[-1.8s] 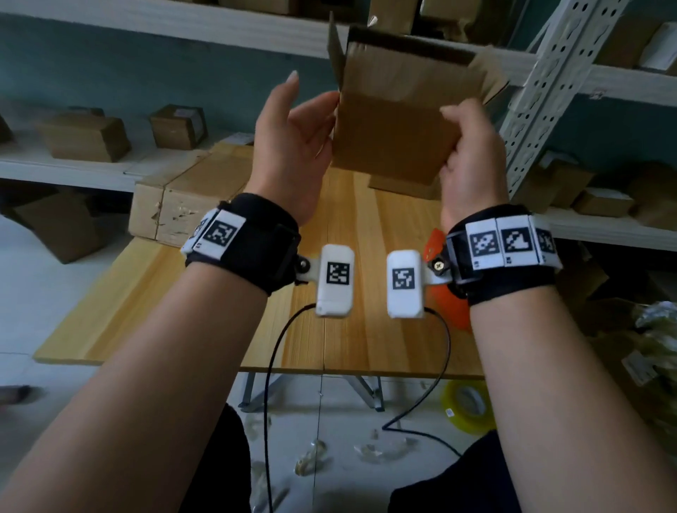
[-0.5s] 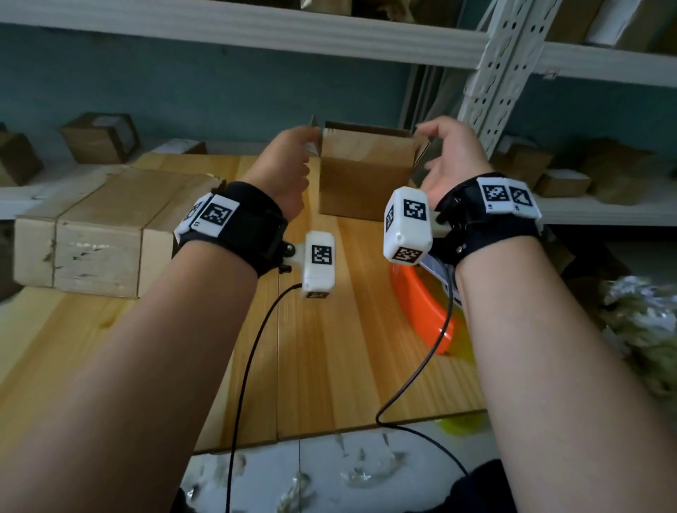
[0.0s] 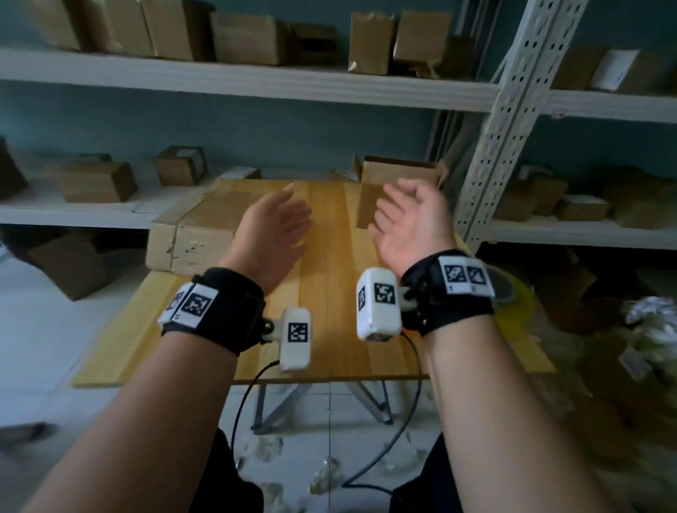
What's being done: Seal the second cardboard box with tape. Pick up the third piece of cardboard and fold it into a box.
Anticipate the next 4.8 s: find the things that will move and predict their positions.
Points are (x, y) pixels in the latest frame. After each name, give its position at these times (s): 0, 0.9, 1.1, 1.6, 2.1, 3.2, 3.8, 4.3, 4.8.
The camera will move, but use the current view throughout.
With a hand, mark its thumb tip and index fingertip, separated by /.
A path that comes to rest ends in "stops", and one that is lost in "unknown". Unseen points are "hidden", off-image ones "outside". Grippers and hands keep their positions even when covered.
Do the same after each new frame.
foldable cardboard box with ribbed flap: (206, 224) (206, 224) (221, 234) (273, 210) (301, 222) (337, 223) (330, 228) (332, 217) (335, 217)
left hand: (295, 190)/(309, 204) (154, 196)/(155, 223) (168, 210)/(180, 231) (221, 184)/(234, 207) (278, 231)/(277, 229) (263, 197)/(249, 185) (291, 238)/(275, 220) (294, 218)/(272, 206) (300, 216)/(275, 203)
right hand: (390, 181)/(377, 184) (260, 219)/(263, 224) (261, 252)/(292, 224) (317, 223)/(337, 219) (346, 254)/(350, 199) (378, 233)/(375, 218) (366, 247)/(372, 230) (367, 227)/(377, 217) (368, 231)/(378, 218)

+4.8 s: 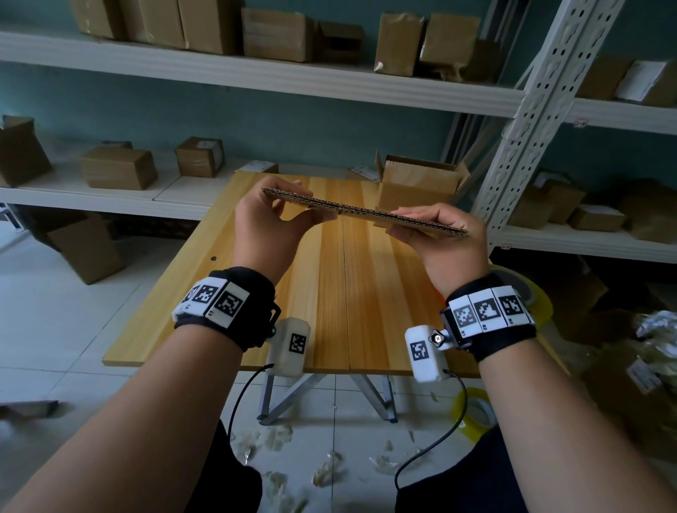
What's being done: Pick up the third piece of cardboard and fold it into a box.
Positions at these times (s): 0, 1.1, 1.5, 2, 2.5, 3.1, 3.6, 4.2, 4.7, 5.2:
foldable cardboard box with ribbed flap: (363, 213) (369, 210) (379, 219) (369, 239) (369, 231) (367, 236) (370, 232) (374, 238) stops
left hand: (328, 211)/(303, 197) (353, 252)/(312, 183) (360, 258)/(341, 183) (360, 240)/(328, 182) (357, 222)/(324, 174) (272, 160)/(330, 182) (336, 194)/(347, 189) (340, 197)/(354, 193) (317, 193)/(348, 204) (320, 195)/(349, 200)
right hand: (395, 228)/(405, 216) (373, 249)/(412, 198) (378, 252)/(418, 197) (384, 246)/(438, 177) (382, 242)/(412, 195) (476, 189)/(417, 194) (438, 197)/(407, 192) (444, 207)/(413, 198) (438, 212)/(409, 205) (429, 216)/(405, 209)

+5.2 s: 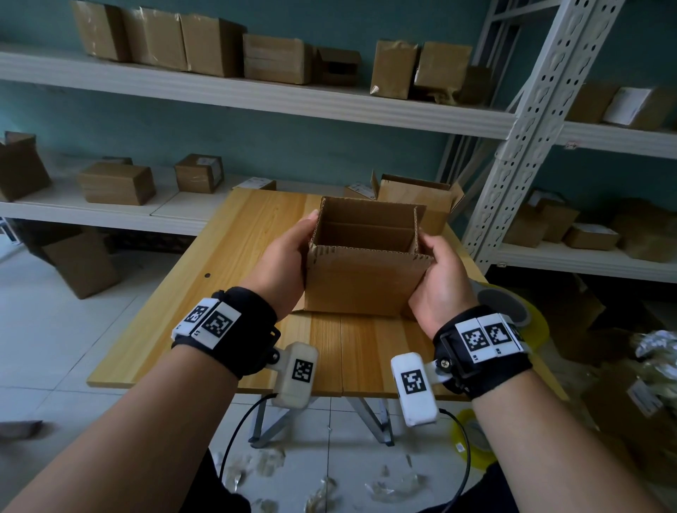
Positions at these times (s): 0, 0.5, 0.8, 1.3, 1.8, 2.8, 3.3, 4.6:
foldable cardboard box with ribbed flap: (366, 259) (365, 259) (366, 259) (366, 259) (366, 262) (362, 270) (361, 270) (357, 277)
left hand: (314, 215)/(343, 219) (315, 215)/(344, 217) (317, 215)/(343, 216) (316, 218)/(345, 219) (331, 224)/(327, 217) (322, 251)/(335, 225) (321, 250)/(333, 214) (312, 199)/(329, 233)
right hand: (423, 236)/(399, 228) (417, 238)/(402, 229) (411, 242)/(405, 224) (404, 247)/(415, 229) (399, 250)/(409, 233) (397, 254)/(403, 234) (393, 255)/(396, 220) (415, 213)/(385, 239)

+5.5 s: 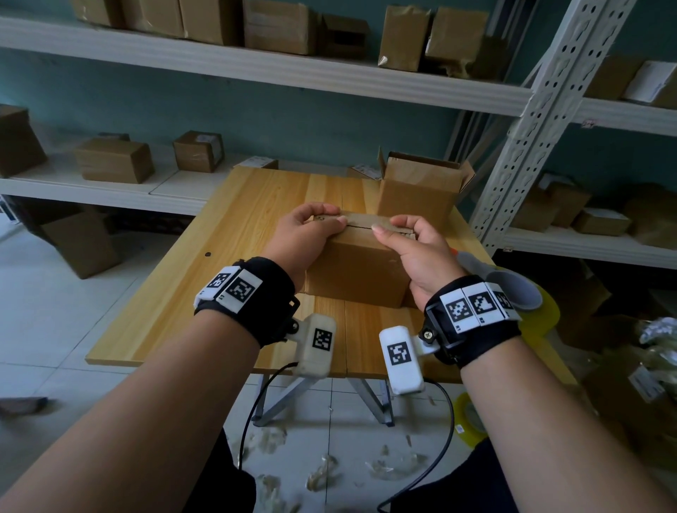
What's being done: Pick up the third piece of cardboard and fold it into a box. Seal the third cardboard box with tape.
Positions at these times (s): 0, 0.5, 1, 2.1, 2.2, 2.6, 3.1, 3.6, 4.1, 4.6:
foldable cardboard box with ribbed flap: (360, 260) (359, 256) (357, 250) (328, 208) stops
orange tape dispenser with tape roll: (515, 298) (515, 298) (515, 298) (515, 298) (515, 298) (515, 298) (484, 298) (479, 273) (457, 300) (399, 298)
left hand: (346, 217)/(342, 212) (327, 210)/(330, 196) (341, 203)/(310, 218) (349, 233)/(358, 236) (360, 234)/(373, 238) (404, 243)/(417, 252) (428, 250)/(432, 257) (399, 224)/(410, 252) (373, 232)/(381, 241) (357, 216)/(362, 240)
right hand: (370, 225)/(384, 218) (391, 222)/(381, 216) (388, 217)/(379, 210) (399, 196)/(419, 201) (412, 204)/(423, 208) (478, 242)/(477, 262) (445, 277)/(482, 268) (454, 234)/(458, 227) (403, 253)/(424, 239) (378, 249)/(391, 237)

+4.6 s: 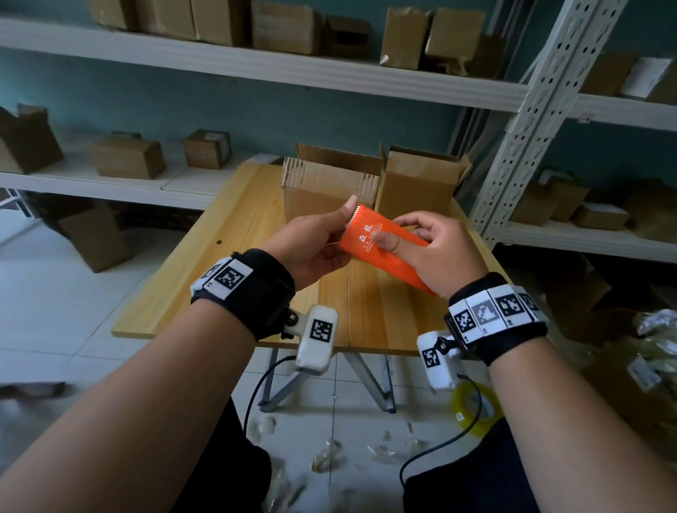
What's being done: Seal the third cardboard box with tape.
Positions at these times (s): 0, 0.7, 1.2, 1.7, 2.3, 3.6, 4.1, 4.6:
orange tape dispenser with tape roll: (389, 249) (394, 251) (403, 245) (401, 240) (400, 251) (410, 272) (430, 285) (438, 305)
strip of clear tape: hidden hidden hidden hidden hidden (355, 239) (348, 240) (339, 247)
left hand: (358, 202)/(363, 225) (342, 189)/(363, 226) (355, 221)/(362, 224) (357, 215)/(363, 219) (351, 218)/(355, 223) (344, 224)/(346, 230) (318, 223)/(321, 226) (306, 227)/(307, 230)
right hand: (377, 231)/(390, 221) (382, 234)/(393, 223) (382, 233)/(393, 223) (386, 230)/(398, 220) (382, 239)/(392, 223) (390, 263)/(411, 214) (404, 280)/(419, 241) (407, 290)/(423, 251)

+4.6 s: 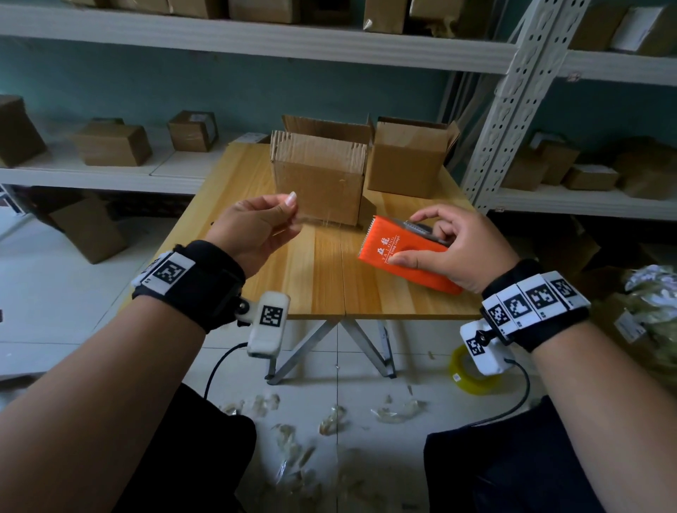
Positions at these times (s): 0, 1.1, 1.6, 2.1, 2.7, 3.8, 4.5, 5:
orange tape dispenser with tape roll: (413, 254) (439, 250) (434, 237) (427, 230) (419, 233) (413, 238) (417, 230) (414, 238)
strip of clear tape: (330, 220) (339, 211) (352, 206) (371, 206) (365, 210) (375, 238) (343, 220) (318, 196)
left hand: (297, 202)/(298, 206) (281, 176)/(284, 181) (310, 188)/(312, 186) (357, 188)/(352, 192) (358, 182)/(356, 184) (378, 244)/(367, 244) (341, 205)/(333, 215) (297, 169)/(301, 175)
right hand: (397, 257)/(412, 220) (416, 245)/(438, 224) (413, 224)/(434, 226) (410, 215)/(432, 226) (394, 219)/(424, 237) (396, 226)/(423, 232) (391, 222)/(419, 221) (346, 181)/(332, 214)

